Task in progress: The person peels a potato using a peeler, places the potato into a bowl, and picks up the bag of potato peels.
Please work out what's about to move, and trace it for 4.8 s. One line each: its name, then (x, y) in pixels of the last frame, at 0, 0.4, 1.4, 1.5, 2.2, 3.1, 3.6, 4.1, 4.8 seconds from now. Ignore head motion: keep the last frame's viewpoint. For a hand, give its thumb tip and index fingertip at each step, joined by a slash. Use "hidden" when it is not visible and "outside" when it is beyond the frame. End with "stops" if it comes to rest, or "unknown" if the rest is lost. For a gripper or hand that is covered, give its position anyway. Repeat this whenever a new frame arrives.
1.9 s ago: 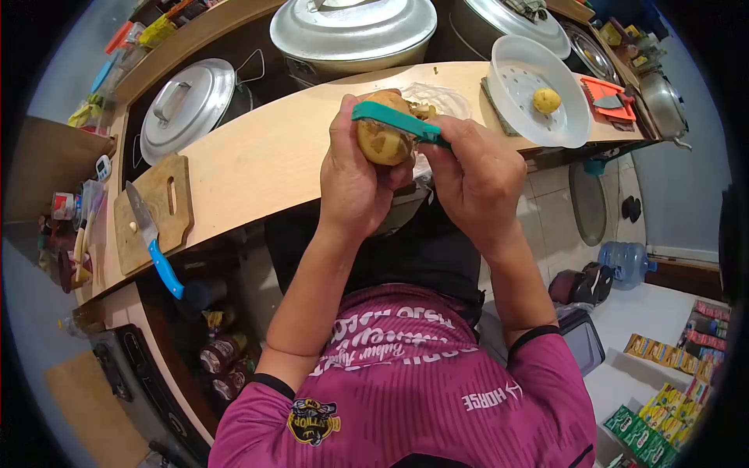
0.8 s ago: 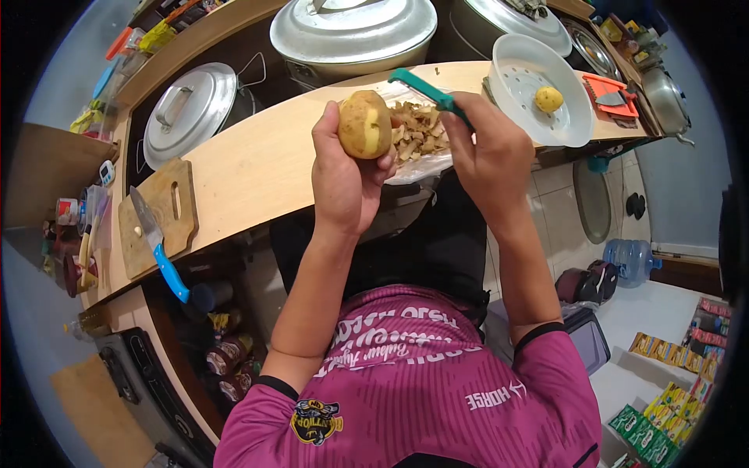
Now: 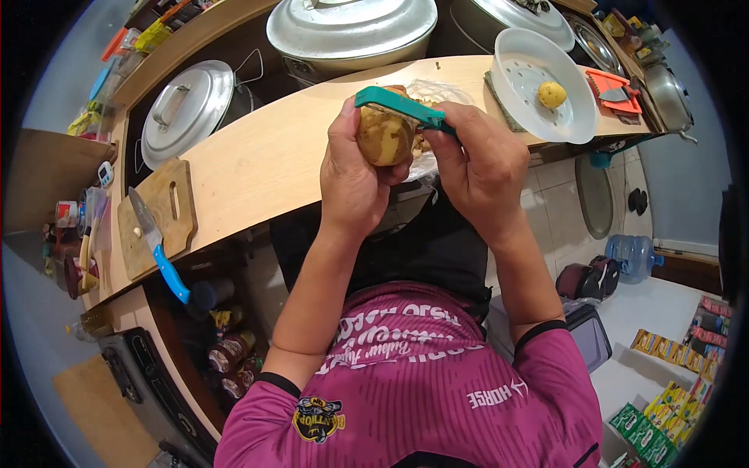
large potato: (385, 131) (388, 129) (387, 134) (388, 135) (397, 135) (391, 132) (389, 134) (390, 136) (392, 146)
green vegetable peeler: (412, 110) (433, 99) (414, 115) (412, 119) (439, 88) (414, 106) (415, 109) (421, 110) (429, 89)
left hand: (330, 104)/(385, 95) (344, 102)/(403, 98) (336, 107)/(399, 97) (331, 111)/(395, 96) (341, 103)/(407, 96) (336, 104)/(400, 93) (348, 105)/(398, 93) (344, 107)/(400, 99) (344, 111)/(401, 105)
right hand: (428, 130)/(435, 111) (454, 117)/(458, 106) (438, 131)/(443, 114) (432, 133)/(438, 119) (455, 111)/(463, 101) (434, 122)/(441, 112) (433, 126)/(440, 115) (439, 129)/(444, 117) (447, 112)/(453, 99)

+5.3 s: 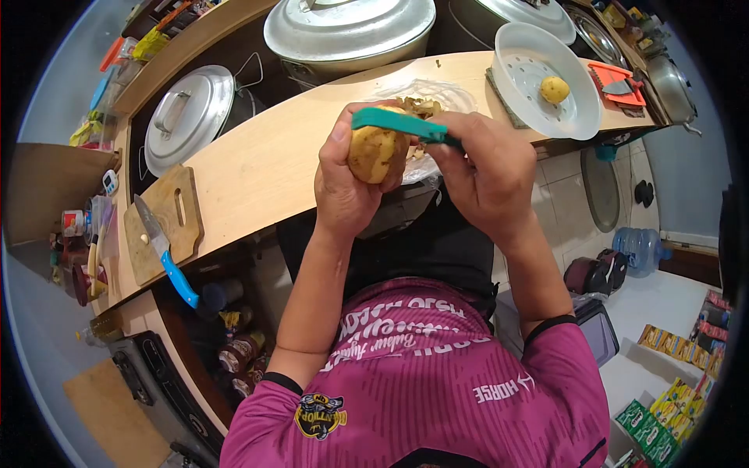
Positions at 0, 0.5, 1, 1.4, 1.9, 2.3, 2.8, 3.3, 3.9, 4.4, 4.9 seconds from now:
large potato: (378, 147) (380, 148) (372, 148) (357, 135) (384, 137) (388, 135) (385, 132) (390, 129) (391, 137) stops
green vegetable peeler: (412, 125) (414, 115) (439, 91) (432, 92) (422, 102) (438, 105) (436, 103) (418, 127) (411, 125) (438, 90) (409, 132)
left hand: (324, 118)/(386, 104) (328, 121)/(390, 106) (325, 121)/(388, 106) (310, 114)/(366, 100) (357, 111)/(386, 110) (359, 103)/(406, 114) (355, 104)/(404, 113) (349, 101)/(406, 112) (352, 97)/(406, 124) (353, 97)/(417, 121) (345, 100)/(406, 123)
right hand: (435, 138)/(435, 122) (433, 134)/(438, 119) (453, 111)/(460, 101) (455, 109)/(452, 92) (454, 119)/(429, 93) (450, 127)/(436, 96) (460, 120)/(463, 96) (451, 136)/(451, 120) (440, 139)/(443, 123) (454, 117)/(457, 104) (439, 140)/(440, 126)

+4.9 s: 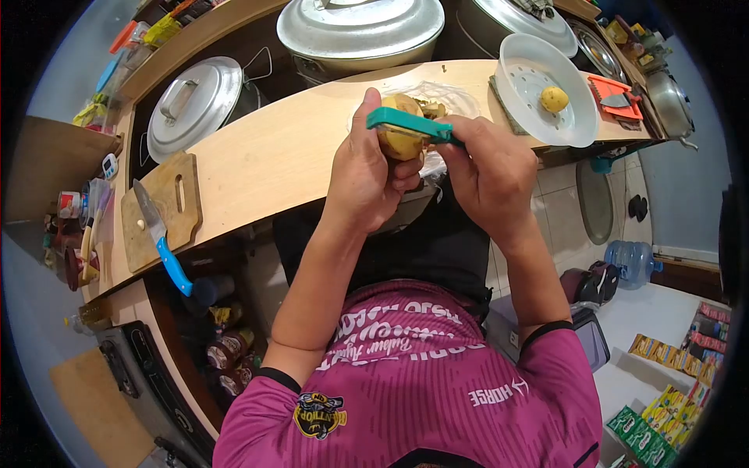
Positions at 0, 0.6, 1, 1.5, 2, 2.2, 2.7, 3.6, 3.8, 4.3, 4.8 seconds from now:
green vegetable peeler: (419, 125) (427, 105) (426, 116) (432, 108) (426, 117) (430, 105) (417, 124) (417, 118) (433, 106) (413, 128) (427, 98)
left hand: (359, 91)/(415, 118) (363, 94)/(415, 118) (365, 93)/(416, 116) (361, 99)/(422, 106) (361, 105)/(404, 108) (368, 102)/(406, 103) (349, 107)/(406, 105) (358, 108)/(402, 98) (363, 113)/(407, 101) (348, 103)/(392, 93) (351, 104)/(392, 97)

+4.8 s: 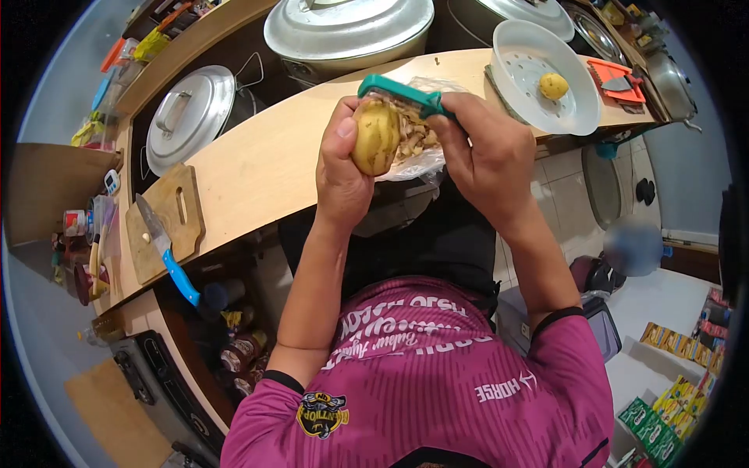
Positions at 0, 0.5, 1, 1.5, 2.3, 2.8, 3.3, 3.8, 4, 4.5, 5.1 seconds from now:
large potato: (376, 138) (376, 136) (395, 153) (367, 130) (376, 123) (383, 133) (379, 126) (380, 124) (379, 126) (376, 128) (374, 114)
green vegetable peeler: (414, 97) (430, 98) (438, 85) (424, 82) (386, 138) (400, 110) (401, 97) (403, 94) (404, 95) (417, 71) (429, 80)
left hand: (335, 110)/(379, 97) (340, 112)/(387, 105) (381, 140)/(407, 116) (319, 106)/(385, 92) (324, 106)/(383, 110) (334, 109)/(384, 101) (335, 102)/(382, 100) (338, 100)/(387, 104) (334, 98)/(390, 102) (330, 100)/(389, 94) (333, 92)/(378, 103)
right hand: (434, 122)/(442, 107) (444, 123)/(451, 106) (419, 116)/(419, 113) (435, 102)/(440, 97) (412, 145)/(420, 129) (425, 128)/(431, 114) (422, 115)/(427, 102) (422, 111)/(429, 103) (422, 114)/(428, 104) (431, 88)/(436, 85) (442, 102)/(441, 90)

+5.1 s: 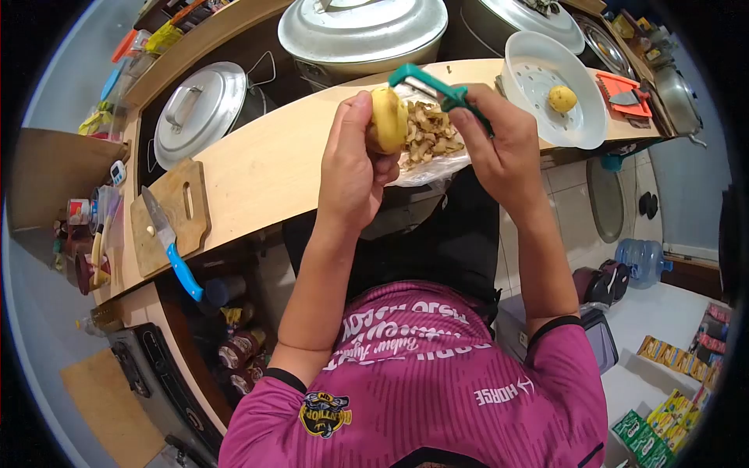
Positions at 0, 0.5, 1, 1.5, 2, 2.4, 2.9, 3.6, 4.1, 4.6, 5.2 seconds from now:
large potato: (387, 121) (396, 126) (402, 131) (404, 134) (402, 135) (401, 134) (397, 136) (390, 135) (384, 123) (384, 120) (388, 125)
green vegetable peeler: (442, 90) (419, 125) (422, 118) (429, 108) (420, 119) (433, 101) (422, 109) (420, 97) (433, 96) (432, 96) (411, 118)
left hand: (347, 96)/(392, 110) (356, 90)/(400, 112) (368, 100)/(400, 109) (365, 105)/(399, 114) (370, 105)/(396, 115) (363, 104)/(402, 110) (358, 108)/(395, 105) (354, 108)/(390, 103) (346, 103)/(391, 100) (351, 102)/(392, 104) (346, 109)/(383, 107)
right hand: (454, 113)/(454, 100) (440, 140)/(446, 123) (443, 131)/(451, 120) (448, 128)/(455, 116) (439, 135)/(445, 124) (447, 122)/(455, 113) (440, 131)/(449, 120) (434, 117)/(444, 112) (454, 109)/(461, 98) (454, 111)/(456, 96) (430, 136)/(435, 120)

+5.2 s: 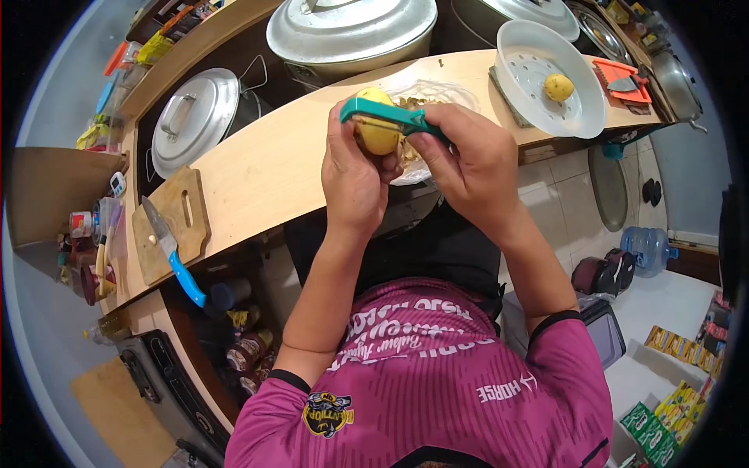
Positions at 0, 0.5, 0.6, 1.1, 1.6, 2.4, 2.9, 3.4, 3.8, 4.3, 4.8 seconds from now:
large potato: (377, 124) (379, 127) (377, 125) (361, 125) (362, 115) (371, 116) (369, 117) (379, 129) (364, 117) (376, 117) (373, 120)
green vegetable peeler: (398, 116) (402, 103) (397, 110) (469, 70) (449, 87) (400, 116) (397, 104) (415, 79) (428, 82) (400, 120) (404, 98)
left hand: (333, 111)/(371, 106) (324, 110)/(376, 105) (327, 108)/(378, 105) (307, 105)/(378, 83) (307, 104)/(379, 93) (315, 100)/(387, 96) (313, 97)/(375, 103) (320, 104)/(391, 105) (321, 98)/(382, 97) (320, 93)/(386, 93) (322, 92)/(378, 86)
right hand: (419, 133)/(423, 116) (422, 127)/(429, 112) (421, 128)/(428, 112) (470, 88)/(470, 79) (461, 105)/(465, 97) (416, 135)/(427, 117) (418, 119)/(427, 107) (433, 98)/(439, 91) (448, 96)/(452, 80) (425, 137)/(428, 122) (423, 111)/(427, 101)

